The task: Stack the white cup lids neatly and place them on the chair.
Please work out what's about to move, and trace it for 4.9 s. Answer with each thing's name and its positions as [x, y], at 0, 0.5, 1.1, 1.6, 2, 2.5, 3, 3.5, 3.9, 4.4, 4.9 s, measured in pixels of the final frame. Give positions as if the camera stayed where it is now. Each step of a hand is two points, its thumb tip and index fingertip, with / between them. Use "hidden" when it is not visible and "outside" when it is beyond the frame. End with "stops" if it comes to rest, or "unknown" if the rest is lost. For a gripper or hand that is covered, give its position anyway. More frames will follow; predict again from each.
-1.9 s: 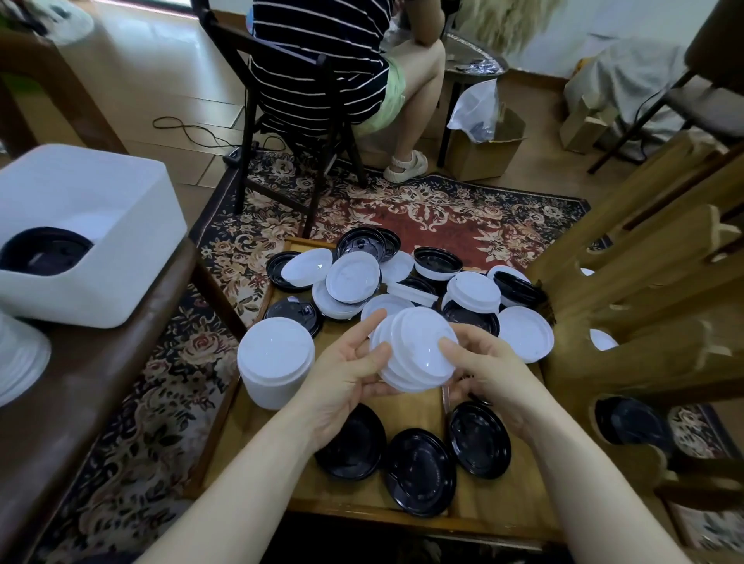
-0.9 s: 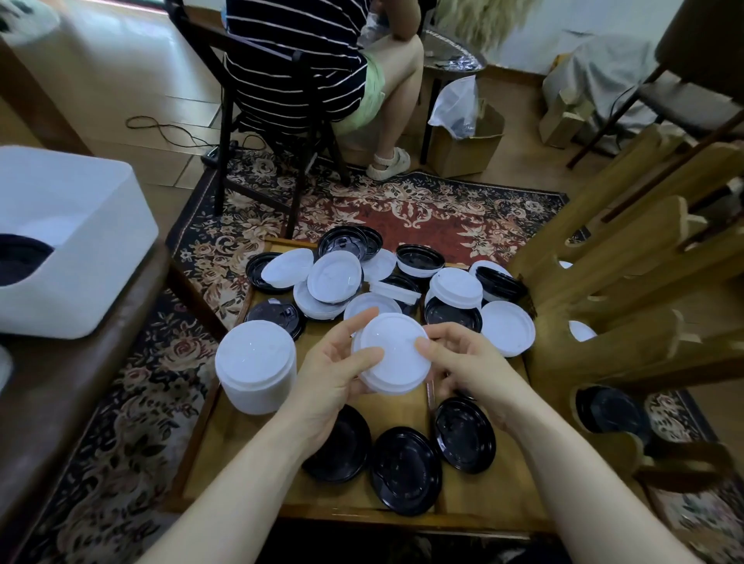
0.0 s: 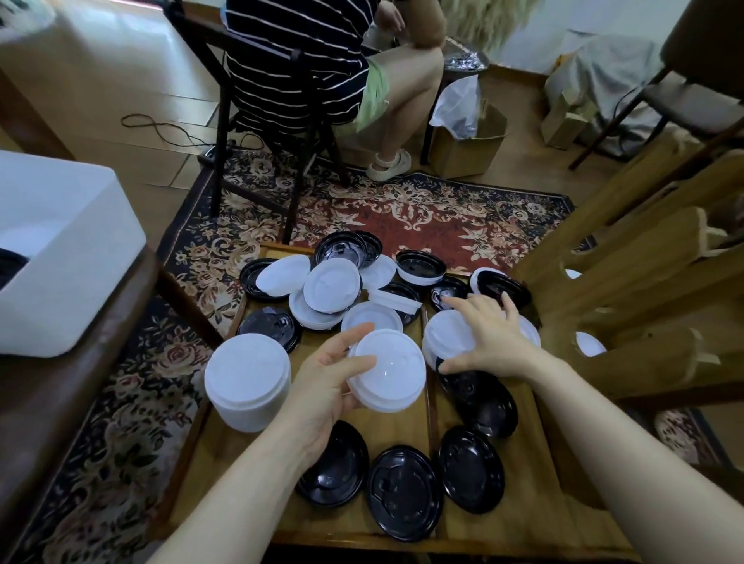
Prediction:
stack of white cup lids: [387, 370] [375, 376] [388, 374] [394, 374] [398, 375] [392, 368] [389, 366] [392, 368] [395, 382] stops
white cup lid: [451, 334] [424, 364] [401, 372] [402, 371] [407, 373] [411, 365] [418, 353] [410, 366] [410, 379] [407, 378] [397, 385]
left hand: [374, 360]/[377, 327] [357, 341]/[374, 331] [386, 362]/[383, 324] [383, 361]/[391, 329] [391, 363]/[395, 330] [371, 347]/[382, 314] [365, 347]/[374, 312] [368, 349]/[375, 315] [370, 357]/[383, 324] [368, 354]/[381, 326] [405, 384]/[393, 332]
right hand: [436, 364]/[442, 294] [402, 396]/[411, 319] [370, 411]/[384, 326] [376, 413]/[389, 325] [381, 421]/[395, 324] [388, 405]/[406, 323] [400, 384]/[416, 318] [389, 411]/[403, 325] [404, 427]/[396, 336] [395, 426]/[398, 336] [379, 429]/[394, 342]

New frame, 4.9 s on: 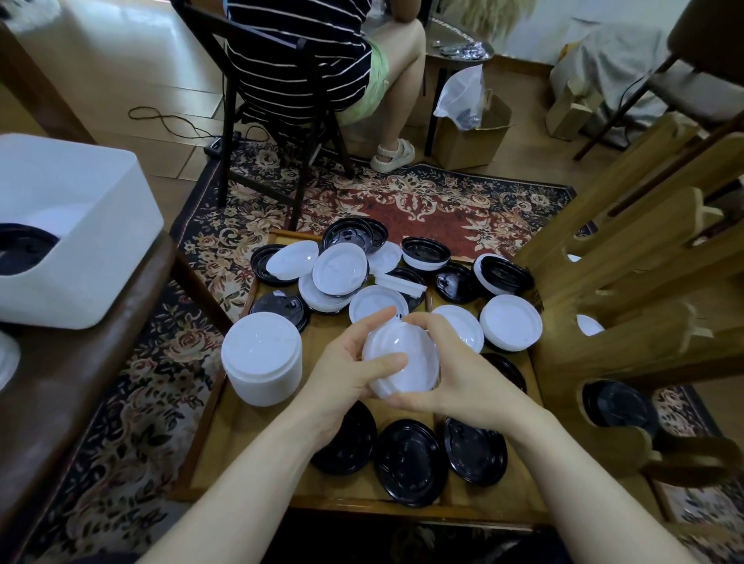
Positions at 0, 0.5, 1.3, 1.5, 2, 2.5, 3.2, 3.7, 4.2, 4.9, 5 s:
stack of white cup lids: [400, 358] [381, 353] [384, 349] [376, 340] [378, 353] [388, 351] [392, 349] [400, 344] [380, 335] [388, 338] [388, 338]
white cup lid: [460, 328] [449, 329] [423, 312] [422, 310] [409, 341] [422, 328] [406, 343] [408, 339] hidden hidden hidden
white cup lid: hidden hidden hidden [457, 336] [457, 336] [457, 336] [457, 336] [457, 336] [453, 336] [458, 292] [461, 291]
left hand: [412, 356]/[400, 309] [380, 346]/[374, 309] [370, 323]/[374, 301] [367, 315]/[368, 294] [388, 329]/[383, 302] [374, 323]/[391, 304] [382, 315]/[392, 301] [402, 335]/[396, 300] [371, 323]/[369, 293] [376, 320]/[375, 294] [377, 319]/[376, 293]
right hand: [387, 398]/[401, 319] [435, 354]/[452, 288] [423, 351]/[431, 283] [411, 349]/[442, 281] [405, 382]/[412, 299] [408, 354]/[418, 288] [394, 377]/[399, 300] [388, 370]/[403, 294] [442, 346]/[460, 294] [460, 285]/[448, 255] [475, 268]/[442, 271]

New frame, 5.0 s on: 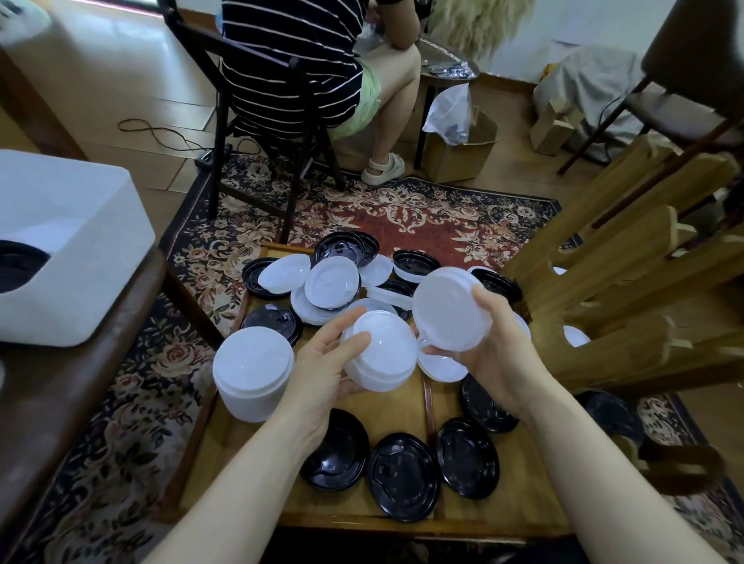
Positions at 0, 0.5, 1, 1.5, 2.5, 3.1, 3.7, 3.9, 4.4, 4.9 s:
white cup lid: [451, 308] [416, 319] [405, 333] [394, 344] hidden hidden hidden hidden hidden hidden
white cup lid: [442, 363] [442, 363] [442, 363] [442, 363] [440, 354] [433, 318] [413, 327] [411, 329] [403, 340] [399, 345]
left hand: [369, 333]/[367, 307] [373, 328]/[367, 302] [373, 333]/[376, 306] [387, 336]/[379, 302] [361, 332]/[362, 304] [369, 335]/[368, 307] [381, 344]/[383, 311] [386, 338]/[381, 309] [373, 322]/[383, 307] [379, 342]/[382, 307]
right hand: [464, 283]/[432, 285] [455, 308]/[426, 305] [400, 338]/[404, 302] [388, 377]/[391, 309] [426, 376]/[438, 320] [446, 308]/[425, 304] [411, 345]/[431, 291] [400, 356]/[421, 293] [390, 377]/[407, 301] [379, 385]/[402, 306]

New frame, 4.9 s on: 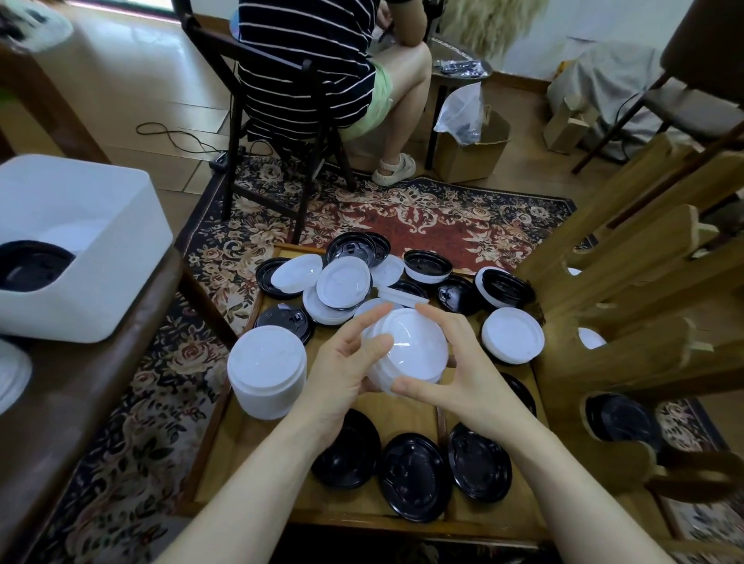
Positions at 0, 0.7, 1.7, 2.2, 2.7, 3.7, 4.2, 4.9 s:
white cup lid: [513, 335] [513, 335] [513, 335] [513, 335] [513, 335] [473, 333] [456, 318] [422, 350]
left hand: [391, 342]/[394, 307] [385, 334]/[390, 298] [378, 332]/[391, 305] [399, 338]/[394, 305] [408, 351]/[397, 310] [401, 344]/[389, 307] [394, 338]/[385, 302] [397, 330]/[392, 309]
right hand: [391, 385]/[414, 306] [404, 376]/[418, 312] [414, 382]/[421, 307] [399, 387]/[417, 312] [403, 388]/[405, 319] [486, 322]/[487, 332] [486, 314]/[468, 306] [412, 391]/[416, 304]

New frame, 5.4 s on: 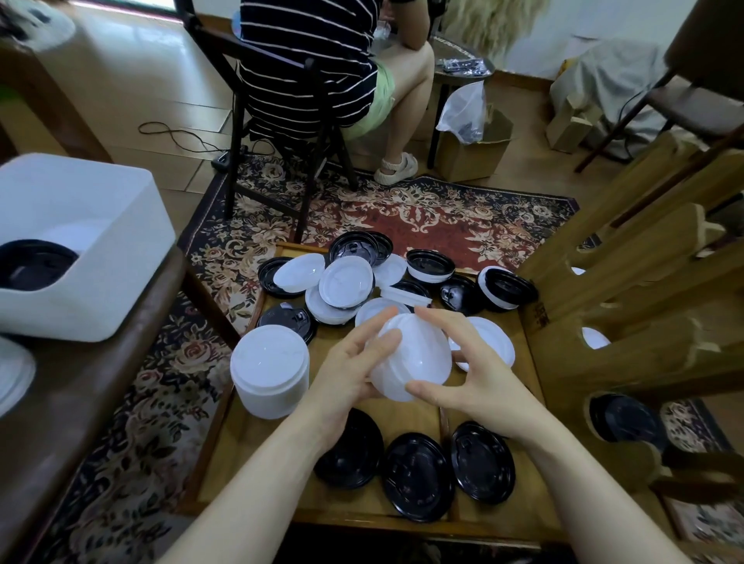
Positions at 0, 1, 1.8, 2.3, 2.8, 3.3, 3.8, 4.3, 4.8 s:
stack of white cup lids: [406, 358] [399, 355] [390, 353] [398, 358] [396, 355] [402, 350] [400, 349] [408, 346] [406, 347]
white cup lid: [489, 342] [466, 332] [457, 335] [427, 342] [430, 335] [423, 337] [435, 322] [425, 336] [429, 336]
left hand: [406, 329]/[406, 305] [394, 337]/[389, 307] [385, 330]/[380, 304] [395, 332]/[386, 308] [394, 331]/[391, 302] [376, 319]/[392, 305] [372, 324]/[385, 302] [376, 324]/[391, 302] [380, 327]/[396, 304]
right hand: [408, 385]/[415, 311] [442, 361]/[466, 296] [491, 303]/[459, 308] [448, 320]/[436, 306] [416, 356]/[427, 310] [398, 369]/[417, 310] [416, 344]/[430, 297] [399, 367]/[414, 299] [395, 354]/[428, 305]

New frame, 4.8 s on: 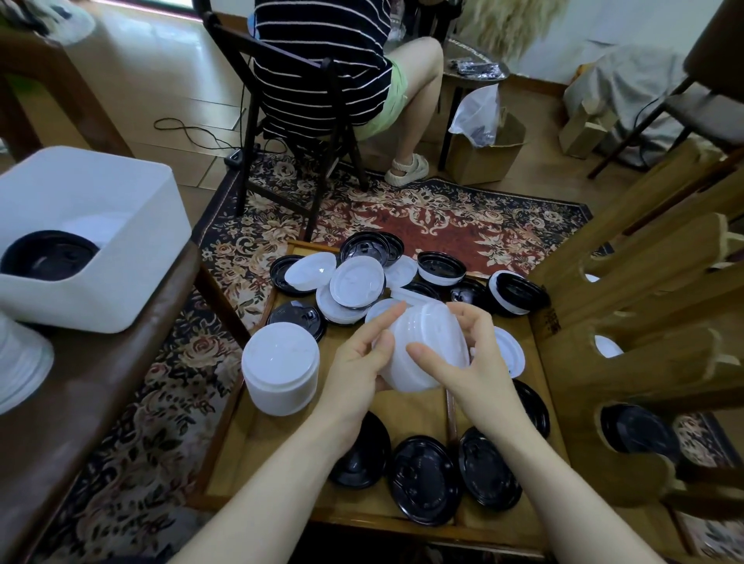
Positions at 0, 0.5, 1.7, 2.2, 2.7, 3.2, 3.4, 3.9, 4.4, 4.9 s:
stack of white cup lids: [418, 349] [416, 347] [430, 381] [431, 350] [426, 345] [419, 355] [420, 352] [422, 353] [416, 358] [407, 347]
white cup lid: [442, 338] [468, 329] [454, 365] [471, 332] [450, 338] [443, 349] [443, 342] [437, 350] [427, 353] hidden
white cup lid: [509, 351] [509, 351] [509, 351] [509, 351] [509, 351] [509, 351] [509, 351] [509, 351] [509, 351] [492, 348]
left hand: [392, 329]/[409, 305] [405, 332]/[402, 302] [419, 347]/[429, 335] [397, 326]/[409, 309] [395, 330]/[410, 305] [414, 343]/[412, 303] [403, 330]/[410, 304] [397, 327]/[412, 305] [426, 348]/[411, 306] [412, 338]/[397, 295]
right hand: [408, 355]/[441, 308] [450, 330]/[466, 295] [435, 396]/[419, 321] [444, 361]/[452, 295] [420, 364]/[441, 303] [409, 383]/[432, 302] [412, 380]/[437, 303] [419, 386]/[415, 311] [430, 373]/[426, 309] [483, 369]/[488, 361]

